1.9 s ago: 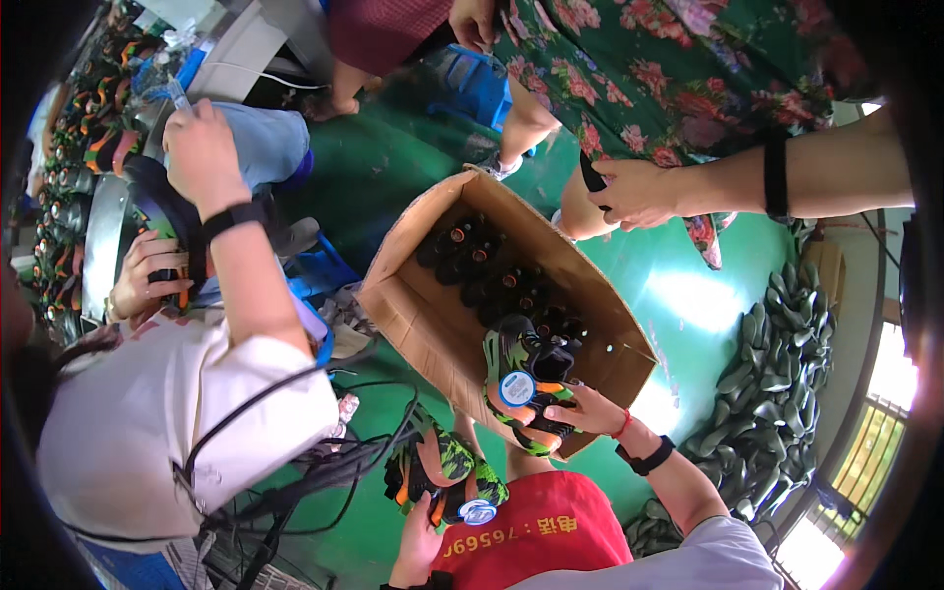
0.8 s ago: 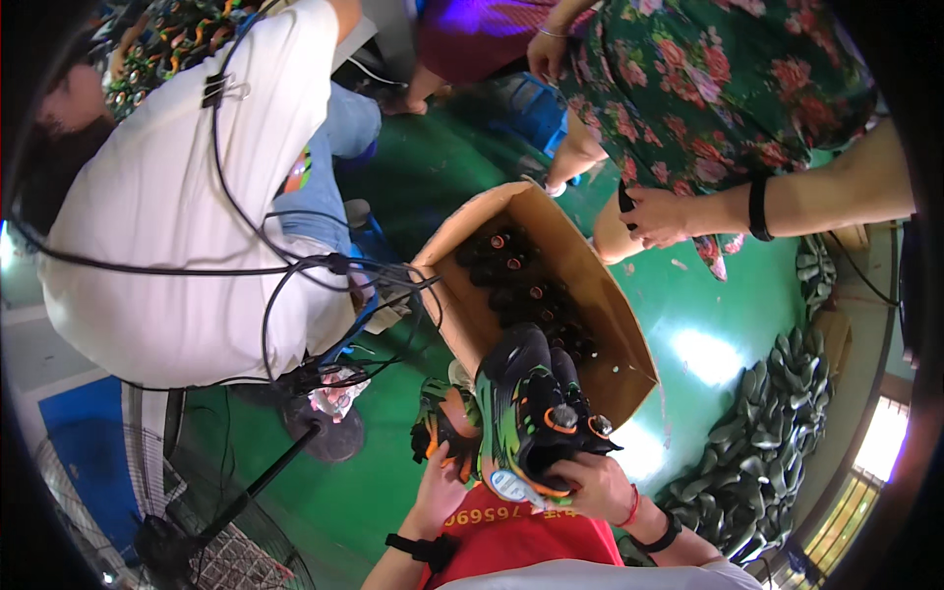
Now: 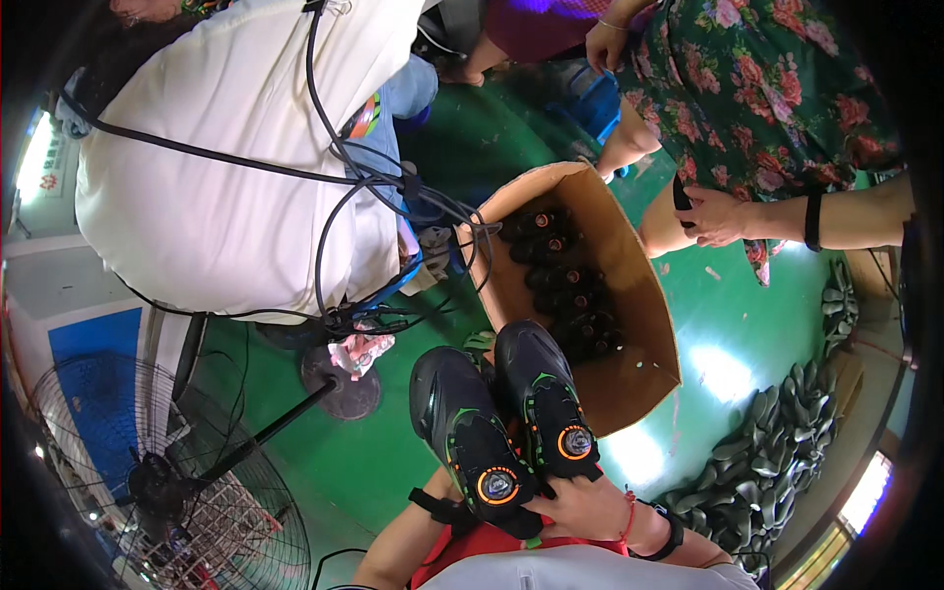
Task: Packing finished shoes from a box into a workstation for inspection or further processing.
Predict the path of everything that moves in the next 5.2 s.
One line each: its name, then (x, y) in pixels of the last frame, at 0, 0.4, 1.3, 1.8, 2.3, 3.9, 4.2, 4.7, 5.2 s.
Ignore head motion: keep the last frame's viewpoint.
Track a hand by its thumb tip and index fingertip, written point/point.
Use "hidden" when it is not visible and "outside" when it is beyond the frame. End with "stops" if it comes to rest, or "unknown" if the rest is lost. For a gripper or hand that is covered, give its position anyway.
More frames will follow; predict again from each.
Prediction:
pair of black, green and orange sneakers: (504, 422) (508, 425) (498, 429) (484, 410) (487, 411) (514, 402) (511, 398) (538, 420) (581, 445)
black, green and orange sneaker: hidden hidden hidden hidden (419, 389) (412, 422) (398, 424) (414, 430) (419, 446)
black, green and orange sneaker: hidden hidden hidden hidden (431, 357) (396, 384) (382, 389) (397, 394) (408, 411)
left hand: (480, 394)/(507, 388) (473, 397)/(499, 386) (457, 410)/(482, 398) (456, 416)/(482, 405) (440, 404)/(467, 390) (360, 404)/(405, 396) (354, 398)/(395, 391) (379, 400)/(411, 399) (423, 431)/(417, 423)
right hand: (540, 531)/(524, 503) (541, 518)/(523, 500) (528, 526)/(537, 502) (505, 523)/(507, 483) (498, 513)/(513, 476) (510, 441)/(516, 417) (510, 424)/(511, 401) (554, 435)/(541, 428) (595, 457)/(581, 443)

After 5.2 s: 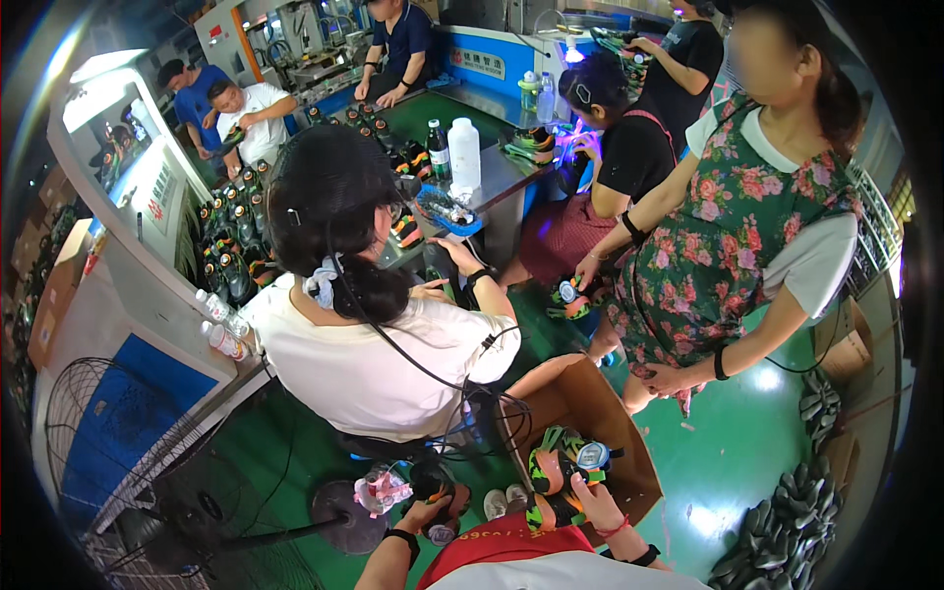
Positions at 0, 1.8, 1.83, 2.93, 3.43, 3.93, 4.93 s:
pair of black, green and orange sneakers: (565, 475) (568, 478) (568, 478) (579, 432) (574, 411) (571, 345) (389, 208)
black, green and orange sneaker: (440, 516) (403, 542) (403, 542) (400, 532) stops
black, green and orange sneaker: (440, 487) (397, 517) (397, 516) (392, 506) (384, 505) (388, 505) (385, 514)
left hand: (448, 499)/(441, 503) (403, 520)/(404, 517) (402, 520)/(403, 517) (387, 504)/(393, 508) (361, 506)/(393, 508) (362, 505)/(395, 507) (361, 518)/(385, 513)
right hand: (573, 478)/(566, 479) (578, 486)/(574, 487) (579, 484)/(575, 487) (594, 440)/(588, 437) (591, 430)/(591, 424) (621, 383)/(605, 370) (388, 240)/(383, 235)

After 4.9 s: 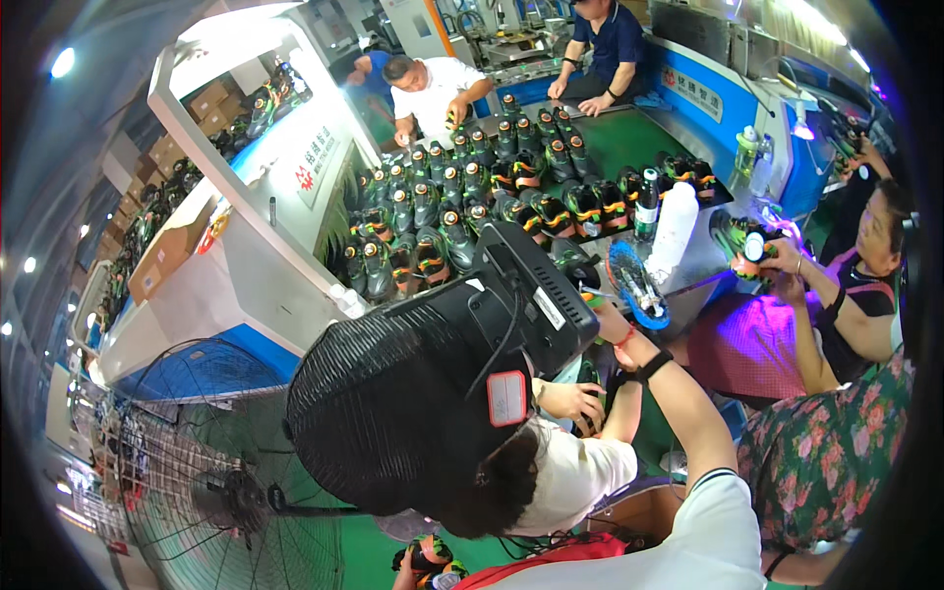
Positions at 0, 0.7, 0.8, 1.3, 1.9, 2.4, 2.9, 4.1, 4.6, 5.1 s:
black, green and orange sneaker: (437, 572) (443, 567) (444, 567) (448, 563) (466, 589) outside outside outside outside outside
black, green and orange sneaker: (429, 552) (436, 541) (437, 539) (443, 531) (456, 551) outside (527, 587) outside outside outside
left hand: (406, 550)/(430, 548) (379, 531)/(400, 534) (383, 532)/(404, 535) (414, 546)/(433, 552) (426, 568)/(454, 559) outside outside outside outside outside
right hand: (562, 317)/(556, 302) (489, 322)/(493, 320) (516, 330)/(519, 327) (642, 398)/(635, 394) outside/(537, 585) outside outside outside outside outside

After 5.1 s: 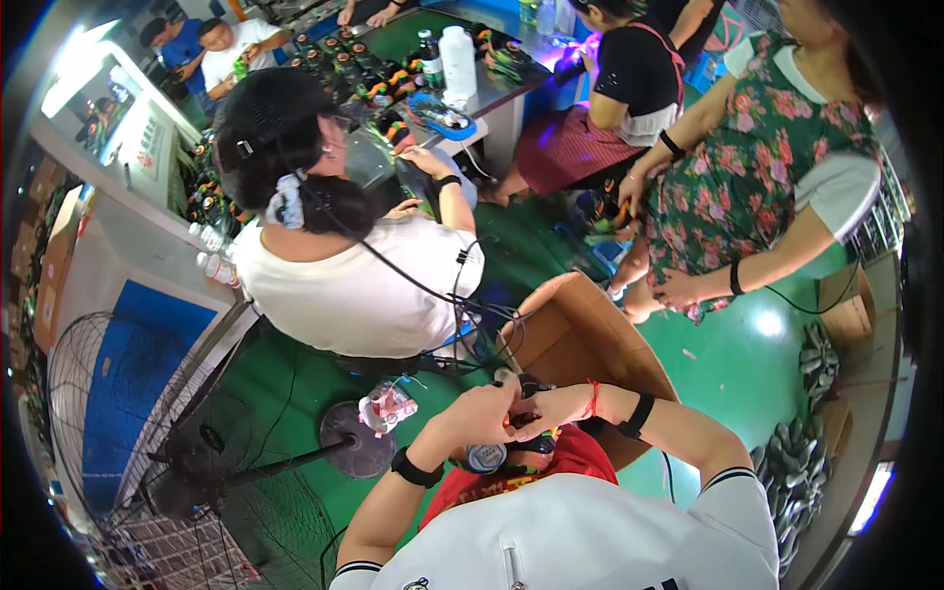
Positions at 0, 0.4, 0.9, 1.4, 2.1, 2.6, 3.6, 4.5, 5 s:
black, green and orange sneaker: (484, 448) (501, 429) (558, 382) (579, 345) (577, 292) (582, 285) (559, 285) (567, 307) (563, 292)
black, green and orange sneaker: (531, 435) (545, 436) (591, 383) (610, 352) (600, 326) (598, 332) (574, 340) (572, 357) (580, 327)
left hand: (515, 428)/(514, 412) (532, 415)/(533, 389) (524, 412)/(523, 376) (476, 414)/(473, 393) (478, 400)/(474, 383) (482, 399)/(477, 383) (482, 409)/(478, 395) (487, 414)/(486, 399) (501, 380)/(501, 373)
right hand: (515, 444)/(506, 429) (527, 440)/(519, 426) (582, 379)/(578, 391) (615, 332)/(603, 352) (639, 295)/(619, 290) (637, 322)/(628, 305) (612, 333)/(615, 319) (597, 345)/(600, 346) (589, 331)/(586, 325)

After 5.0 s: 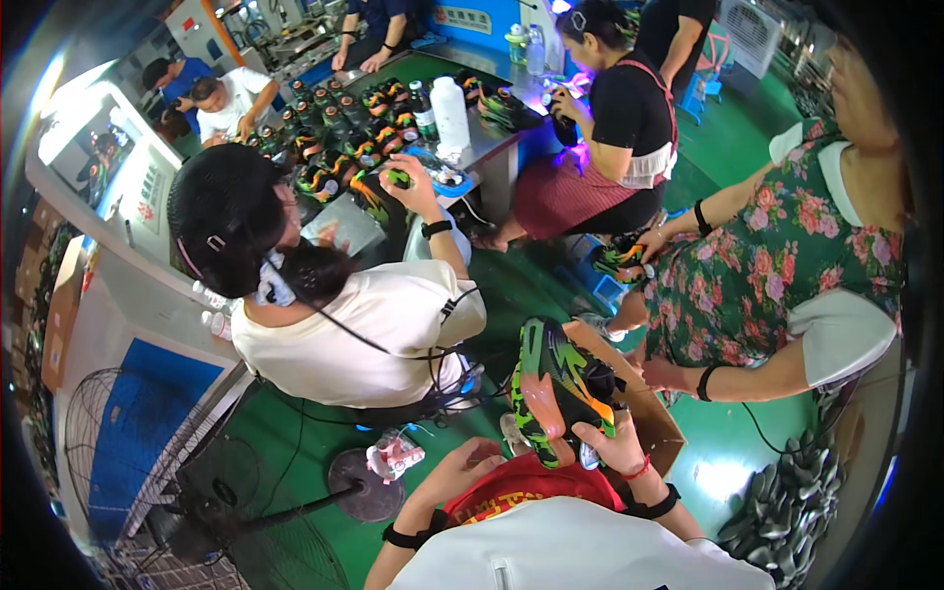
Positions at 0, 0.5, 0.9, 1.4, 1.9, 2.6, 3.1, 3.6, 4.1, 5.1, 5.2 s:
black, green and orange sneaker: (555, 386) (532, 388) (533, 394) (544, 389) (555, 378) (537, 344) (481, 354) (460, 447) (472, 465) (481, 469) (482, 469)
black, green and orange sneaker: (568, 420) (592, 379) (589, 384) (595, 392) (616, 393) (618, 379) (630, 366) (626, 357) (617, 366) stops
left hand: (496, 458)/(497, 447) (494, 389)/(518, 394) (499, 400)/(510, 394) (502, 379)/(538, 382) (516, 408)/(534, 391) (522, 388)/(512, 364) (428, 357)/(463, 366) (379, 395)/(418, 406) (412, 415)/(437, 441) (434, 419)/(452, 445) (434, 420)/(452, 446)
right hand: (575, 426)/(575, 416) (558, 443)/(565, 420) (567, 426)/(565, 408) (583, 422)/(579, 411) (613, 450)/(599, 414) (615, 433)/(609, 417) (641, 372)/(628, 362) (633, 378)/(612, 374) (619, 408)/(599, 402) (624, 425)/(604, 420) (625, 425)/(605, 421)

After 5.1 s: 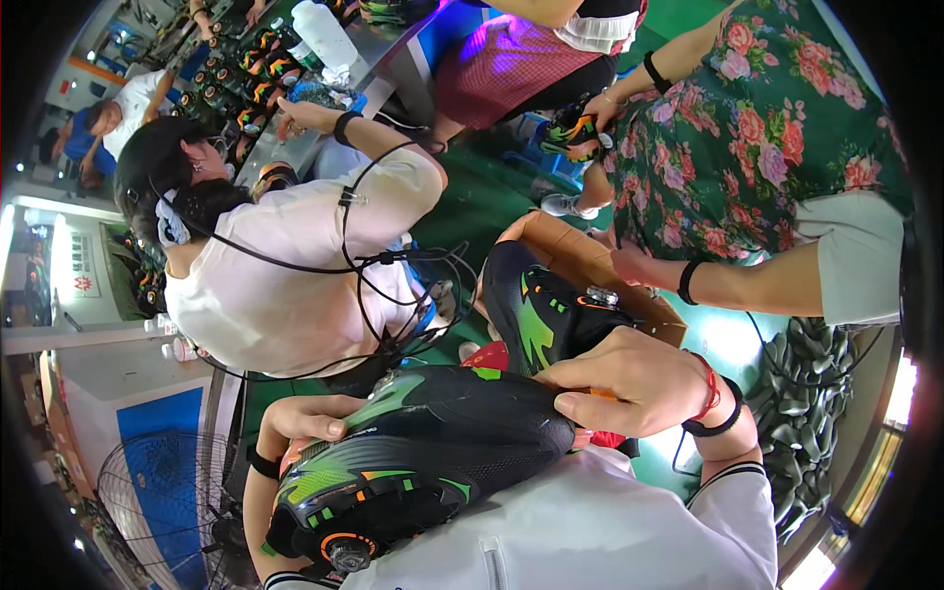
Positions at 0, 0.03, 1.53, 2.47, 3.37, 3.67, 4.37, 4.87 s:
black, green and orange sneaker: (416, 457) (417, 457) (360, 351) (439, 315) (470, 328) (476, 323) (486, 307) (481, 301)
black, green and orange sneaker: (546, 317) (547, 317) (513, 321) (527, 310) (539, 322) (538, 313) (537, 322) (530, 327)
left hand: (334, 430)/(388, 427) (335, 431)/(389, 427) (340, 362)/(401, 358) (386, 310)/(452, 301) (447, 318)/(481, 320) (458, 309)/(489, 311) (439, 314)/(481, 320) (425, 325)/(460, 328)
right hand: (566, 404)/(541, 393) (567, 403)/(543, 394) (536, 380)/(524, 347) (510, 407)/(522, 377) (511, 409)/(506, 373) (515, 399)/(510, 375) (521, 337)/(527, 326) (518, 338)/(519, 322)

